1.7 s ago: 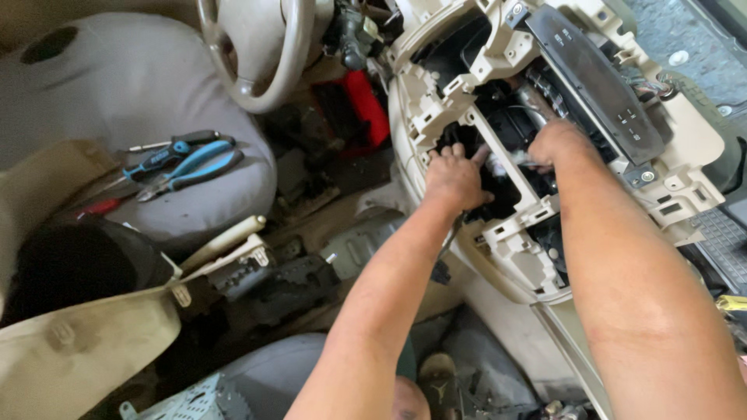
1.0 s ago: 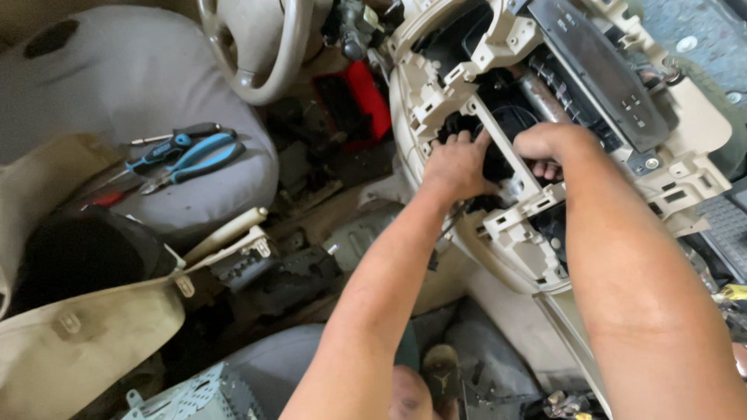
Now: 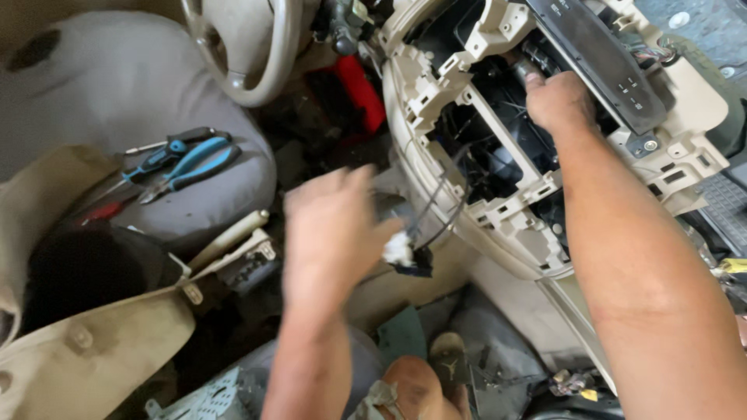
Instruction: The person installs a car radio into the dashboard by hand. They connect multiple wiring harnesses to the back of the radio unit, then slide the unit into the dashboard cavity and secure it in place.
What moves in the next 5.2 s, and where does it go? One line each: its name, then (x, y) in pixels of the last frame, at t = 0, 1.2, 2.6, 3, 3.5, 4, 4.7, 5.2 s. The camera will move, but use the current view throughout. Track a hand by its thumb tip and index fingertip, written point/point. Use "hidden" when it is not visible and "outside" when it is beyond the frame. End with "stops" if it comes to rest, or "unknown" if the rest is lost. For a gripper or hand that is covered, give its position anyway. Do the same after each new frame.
grey cable with large white connector: (398, 249) (429, 245) (357, 209) hidden hidden hidden hidden hidden
black round control module with cable: (417, 262) (402, 248) (407, 205) (400, 206) (390, 208) (351, 180) (373, 188) (392, 189)
thin black antenna cable with metal plug: hidden hidden hidden hidden hidden hidden (537, 142) (497, 137)
left hand: (396, 222)/(366, 189) (418, 195)/(409, 178) (431, 209)/(406, 162) (400, 193)/(396, 178) (390, 180)/(373, 157) (402, 194)/(397, 186) (390, 185)/(386, 178) (408, 188)/(391, 167)
right hand: (527, 77)/(548, 91) (509, 162)/(508, 159) (499, 126)/(500, 116) (484, 124)/(483, 126) (515, 74)/(528, 75) (515, 81)/(530, 86) (506, 217)/(494, 207) (486, 167)/(502, 166)

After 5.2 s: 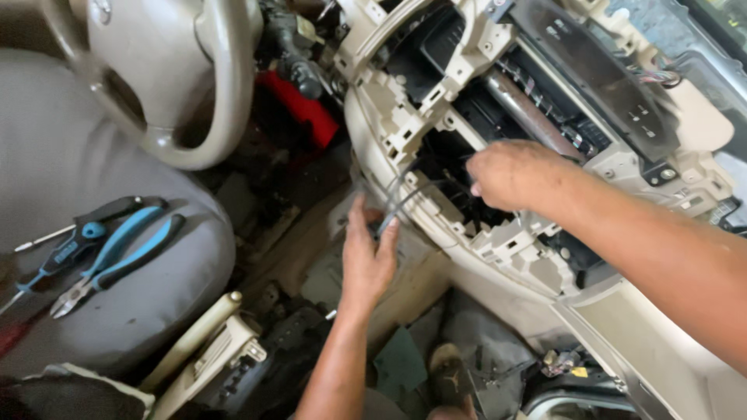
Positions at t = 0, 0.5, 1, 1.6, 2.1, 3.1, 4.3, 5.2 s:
grey cable with large white connector: hidden hidden (312, 285) (313, 267) (340, 273) (406, 311) hidden (356, 292)
black round control module with cable: (373, 224) (403, 290) (367, 234) (361, 237) hidden hidden (370, 267) (664, 139)
thin black antenna cable with metal plug: (481, 157) (531, 165) (534, 170) (445, 148) (451, 139) stops
left hand: (392, 221)/(367, 199) (400, 240)/(394, 223) (380, 228)/(366, 210) (376, 223)/(367, 213) (412, 243)/(408, 218) (397, 260)/(392, 245) (357, 264)/(378, 209) (437, 242)/(435, 234)
right hand: (472, 189)/(485, 184) (545, 240)/(531, 232) (530, 164)/(521, 156) (441, 138)/(434, 136) (472, 114)/(469, 108) (464, 104)/(461, 112) (491, 88)/(488, 80) (618, 192)/(616, 148)

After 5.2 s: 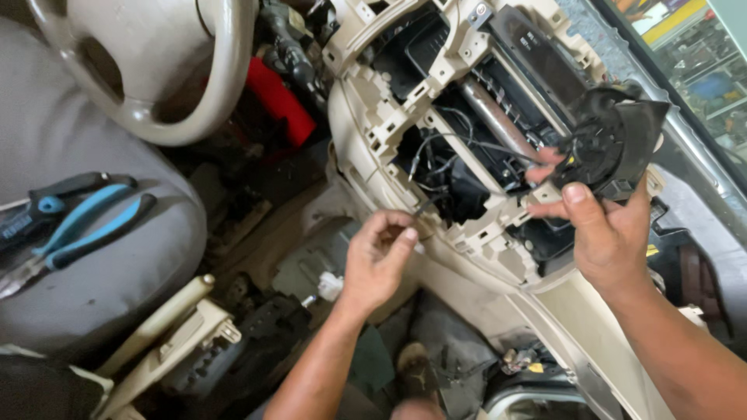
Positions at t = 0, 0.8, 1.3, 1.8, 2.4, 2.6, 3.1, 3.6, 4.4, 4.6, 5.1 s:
black round control module with cable: (609, 142) (462, 164) (425, 153) (425, 162) (421, 140) (429, 147) hidden hidden (425, 145) stops
left hand: (413, 233)/(411, 225) (407, 144)/(401, 142) (412, 137)/(405, 128) (440, 85)/(429, 76) (429, 147)/(423, 145) (429, 124)/(427, 133) (416, 121)/(410, 131) (424, 128)/(422, 138) (425, 130)/(427, 134) (426, 127)/(424, 132) (426, 120)/(431, 125)
right hand: (572, 186)/(571, 150) (475, 196)/(490, 171) (439, 180)/(456, 166) (426, 179)/(440, 173) (420, 159)/(432, 151) (428, 148)/(439, 143) (416, 150)/(452, 141) (433, 136)/(438, 135) (441, 136)/(436, 131) (444, 133)/(435, 133) (432, 122)/(419, 126)

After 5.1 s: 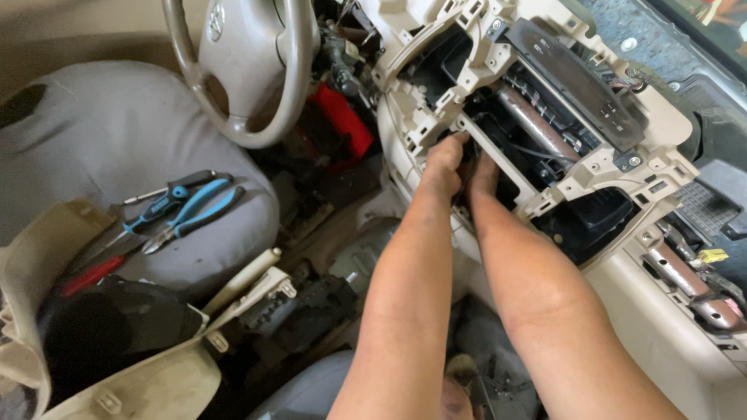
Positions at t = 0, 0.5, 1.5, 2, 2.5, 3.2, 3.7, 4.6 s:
left hand: (468, 127)/(475, 132) (472, 124)/(478, 129) (457, 117)/(469, 125) (454, 118)/(462, 130) (456, 121)/(459, 128) (462, 126)/(469, 130) (466, 133)/(450, 145) (463, 159)/(458, 167)
right hand: (477, 129)/(465, 134) (480, 134)/(472, 137) (470, 126)/(464, 124) (473, 140)/(484, 136) (474, 142)/(488, 144) (479, 147)/(487, 152) (473, 192)/(477, 190) (555, 167)/(556, 156)

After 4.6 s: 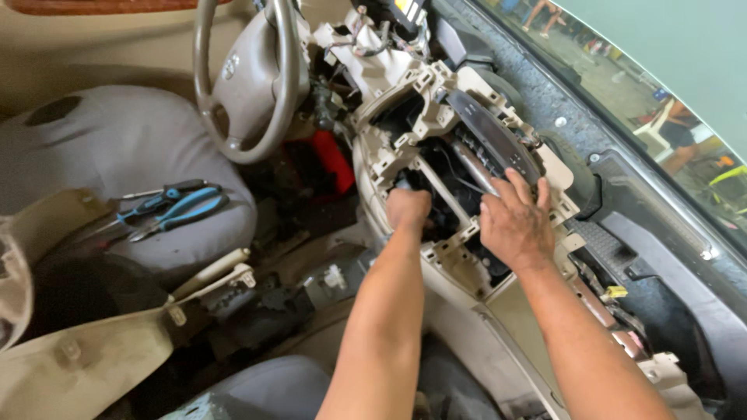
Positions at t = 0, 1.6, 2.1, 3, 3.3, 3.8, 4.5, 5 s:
black wiring harness with small white plug: hidden (397, 244) (395, 251) (415, 241) (420, 238) (425, 236) (433, 232) (431, 229)
left hand: (421, 199)/(418, 206) (402, 248)/(404, 245) (398, 277)/(382, 275) (406, 286)/(400, 276) (396, 273)/(387, 268) (393, 270)/(383, 265) stops
right hand: (485, 207)/(487, 198) (480, 204)/(485, 208) (486, 207)/(491, 209) (414, 191)/(435, 173) (419, 195)/(420, 188) (431, 189)/(433, 175) (450, 169)/(451, 161) (446, 174)/(446, 165)

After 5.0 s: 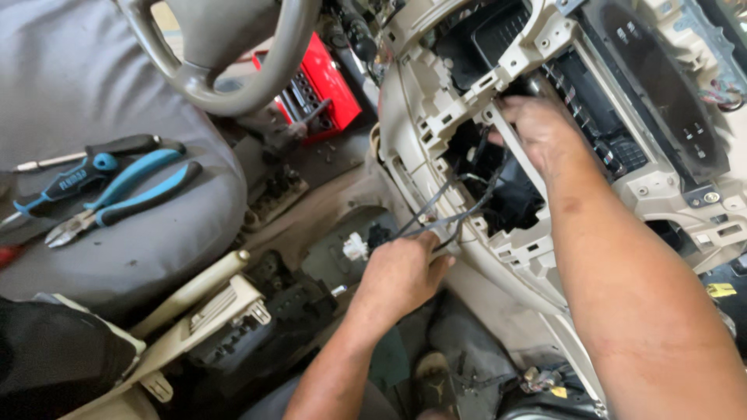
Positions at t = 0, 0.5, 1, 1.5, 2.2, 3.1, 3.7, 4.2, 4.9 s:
black round control module with cable: (379, 237) (384, 234) (382, 232) (380, 233) hidden (383, 258) (384, 232) (377, 224) (376, 225)
black wiring harness with small white plug: (484, 196) (485, 192) (487, 195) (473, 216) stops
left hand: (451, 261)/(431, 250) (446, 257)/(425, 247) (447, 257)/(427, 246) (442, 254)/(426, 239) (413, 210)/(405, 209) (373, 190)/(372, 191) (364, 183)/(366, 185) (350, 181)/(352, 183) (355, 182)/(354, 185)
right hand: (500, 114)/(497, 100) (502, 110)/(496, 106) (509, 97)/(501, 97) (545, 78)/(535, 77) (511, 160)/(501, 155) (498, 153)/(512, 173) (516, 182)/(537, 198) (522, 182)/(511, 180) (526, 190)/(521, 190)

